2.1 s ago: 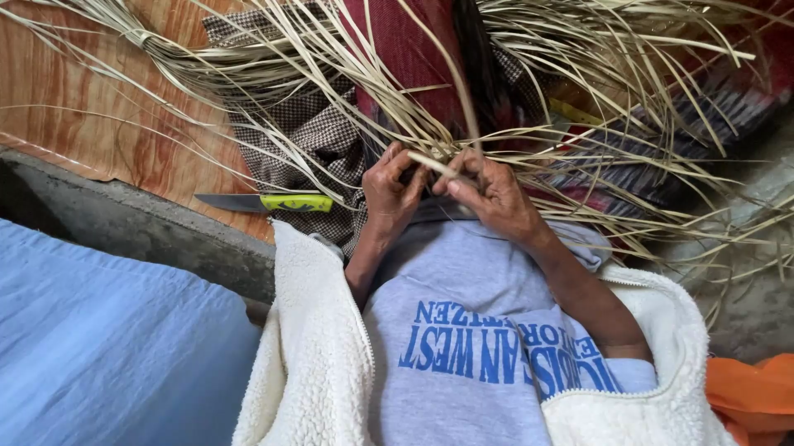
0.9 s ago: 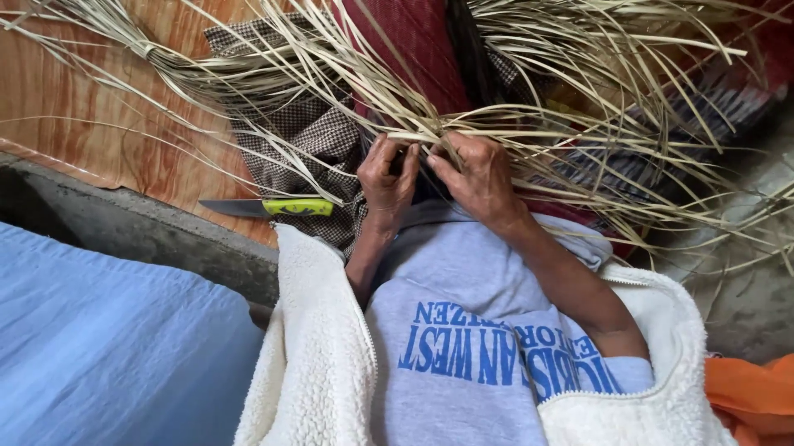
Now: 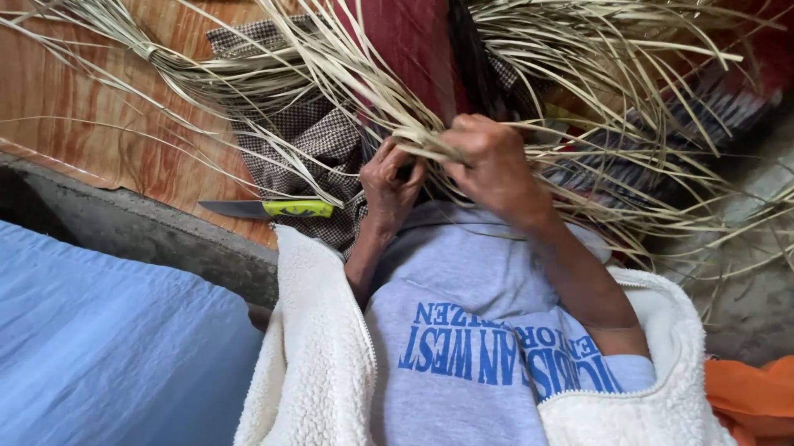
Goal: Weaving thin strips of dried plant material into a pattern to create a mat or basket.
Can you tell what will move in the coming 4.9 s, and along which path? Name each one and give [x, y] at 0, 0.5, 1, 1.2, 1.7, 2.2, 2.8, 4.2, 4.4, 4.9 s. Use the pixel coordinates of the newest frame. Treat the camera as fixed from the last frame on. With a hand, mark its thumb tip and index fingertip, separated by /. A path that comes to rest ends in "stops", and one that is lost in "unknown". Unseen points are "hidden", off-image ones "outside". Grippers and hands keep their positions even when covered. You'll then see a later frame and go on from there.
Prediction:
left hand: [428, 151]/[422, 156] [429, 154]/[426, 151] [424, 152]/[425, 150] [432, 156]/[424, 150] [428, 146]/[426, 145] [422, 143]/[425, 145] [414, 141]/[419, 141] [421, 150]/[425, 147] stops
right hand: [436, 155]/[445, 157] [423, 146]/[433, 141] [443, 180]/[449, 173] [441, 173]/[444, 168] [538, 220]/[496, 151] [438, 169]/[442, 147] [439, 163]/[445, 158] [446, 125]/[455, 130] [443, 125]/[453, 131] [454, 190]/[460, 187]

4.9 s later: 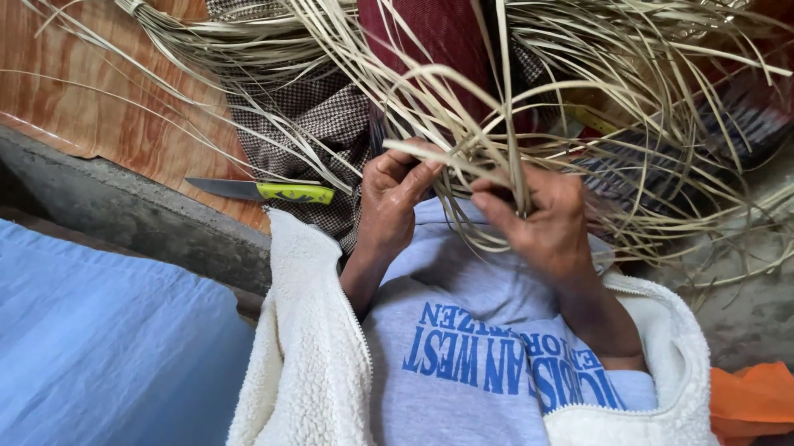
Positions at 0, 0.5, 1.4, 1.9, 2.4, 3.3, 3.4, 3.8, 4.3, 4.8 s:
partly woven bunch of dried plant strips: [460, 161] [468, 170] [492, 200] [490, 200] [489, 200] [483, 192] [483, 191] [495, 181] [503, 182] [509, 183]
left hand: [445, 159]/[447, 155] [444, 167]/[451, 160] [466, 202]/[471, 204] [464, 201]/[469, 205] [460, 197]/[469, 199] [451, 180]/[465, 189] [448, 179]/[461, 190] [464, 184]/[466, 195] [472, 189]/[478, 187] [474, 195]/[478, 183]
right hand: [476, 199]/[483, 195] [474, 210]/[478, 211] [532, 204]/[544, 187] [514, 189]/[534, 181] [524, 200]/[539, 205] [510, 173]/[526, 140] [517, 167]/[534, 136] [539, 281]/[538, 253] [548, 269]/[547, 257] [593, 258]/[593, 231]

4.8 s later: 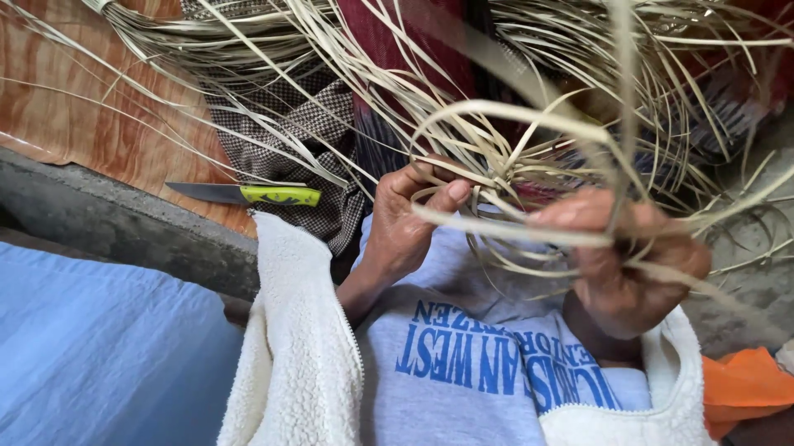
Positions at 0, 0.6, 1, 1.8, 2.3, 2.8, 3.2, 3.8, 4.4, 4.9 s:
partly woven bunch of dried plant strips: [496, 182] [489, 178] [481, 171] [478, 164] [477, 169] [474, 171] [471, 182] [468, 183] [463, 180] [467, 170]
left hand: [461, 195]/[465, 182] [466, 197]/[465, 178] [475, 190]/[468, 177] [457, 160]/[461, 166] [459, 173]/[460, 173] [458, 174]/[459, 177] [453, 182]/[461, 182] [452, 183]/[457, 187] [439, 172]/[455, 176] [448, 184]/[459, 171]
right hand: [581, 256]/[580, 228] [647, 295]/[621, 274] [776, 219]/[792, 215] [536, 300]/[513, 276] [505, 185]/[506, 180] [476, 192]/[467, 179] [489, 180]/[481, 171] [481, 174]/[477, 161] [486, 189]/[479, 180] [487, 170]/[474, 156]

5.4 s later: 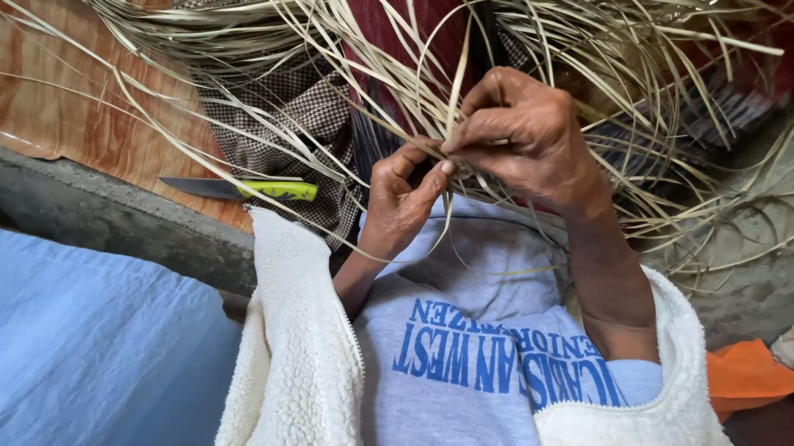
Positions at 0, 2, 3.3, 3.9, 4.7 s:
partly woven bunch of dried plant strips: [457, 159] [464, 155] [479, 164] [485, 167] [487, 178]
left hand: [452, 167]/[455, 154] [445, 165]/[452, 159] [458, 183]/[462, 173] [460, 184]/[466, 174] [464, 194]/[469, 183]

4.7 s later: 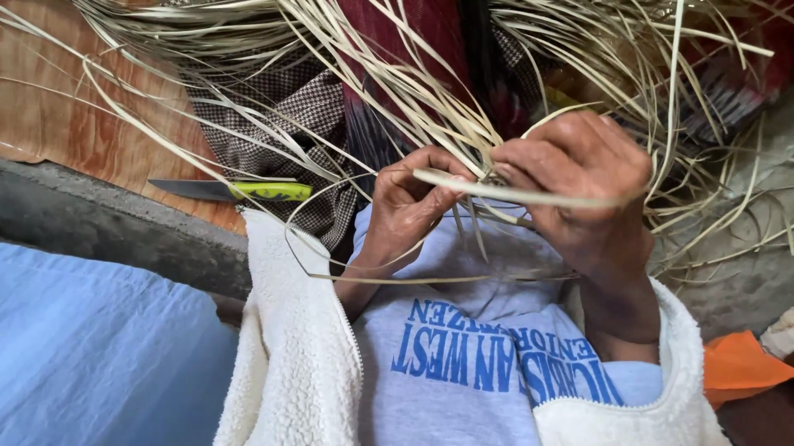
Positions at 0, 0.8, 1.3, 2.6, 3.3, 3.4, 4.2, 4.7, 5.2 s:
partly woven bunch of dried plant strips: [488, 173] [493, 183] [494, 182] [483, 180] [488, 184] [490, 184] [490, 193] stops
left hand: [464, 190]/[469, 179] [466, 195]/[469, 187] [470, 186]/[473, 177] [460, 179]/[461, 175] [464, 200]/[460, 184] [464, 201]/[460, 183] [472, 209]/[470, 199] [470, 215]/[468, 199] [469, 210]/[465, 207]
right hand: [497, 159]/[500, 148] [490, 227]/[491, 220] [510, 188]/[515, 186] [469, 147]/[492, 144] [490, 156]/[507, 155] [502, 167]/[505, 160] [500, 195]/[489, 189] [503, 202]/[504, 178] [472, 234]/[488, 205]

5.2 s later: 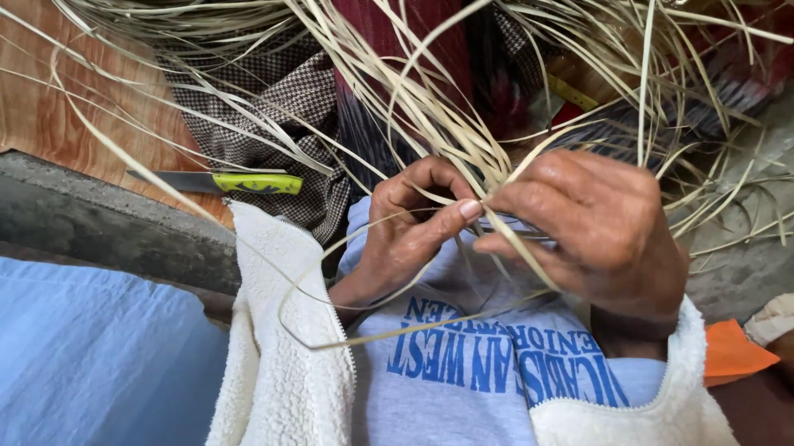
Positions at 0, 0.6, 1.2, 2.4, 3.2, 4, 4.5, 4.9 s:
partly woven bunch of dried plant strips: [494, 197] [498, 205] [495, 200] [481, 171] [445, 144] [431, 131] [432, 136] [435, 146]
left hand: [474, 211]/[469, 207] [471, 216]/[469, 209] [467, 208]/[469, 203] [445, 186]/[460, 170] [430, 143]/[437, 144] [417, 135]/[421, 139] [425, 143]/[427, 145] [423, 142]/[424, 152]
right hand: [476, 235]/[494, 206] [517, 183]/[527, 187] [504, 173]/[515, 172] [486, 216]/[480, 201] [462, 160]/[458, 161] unknown

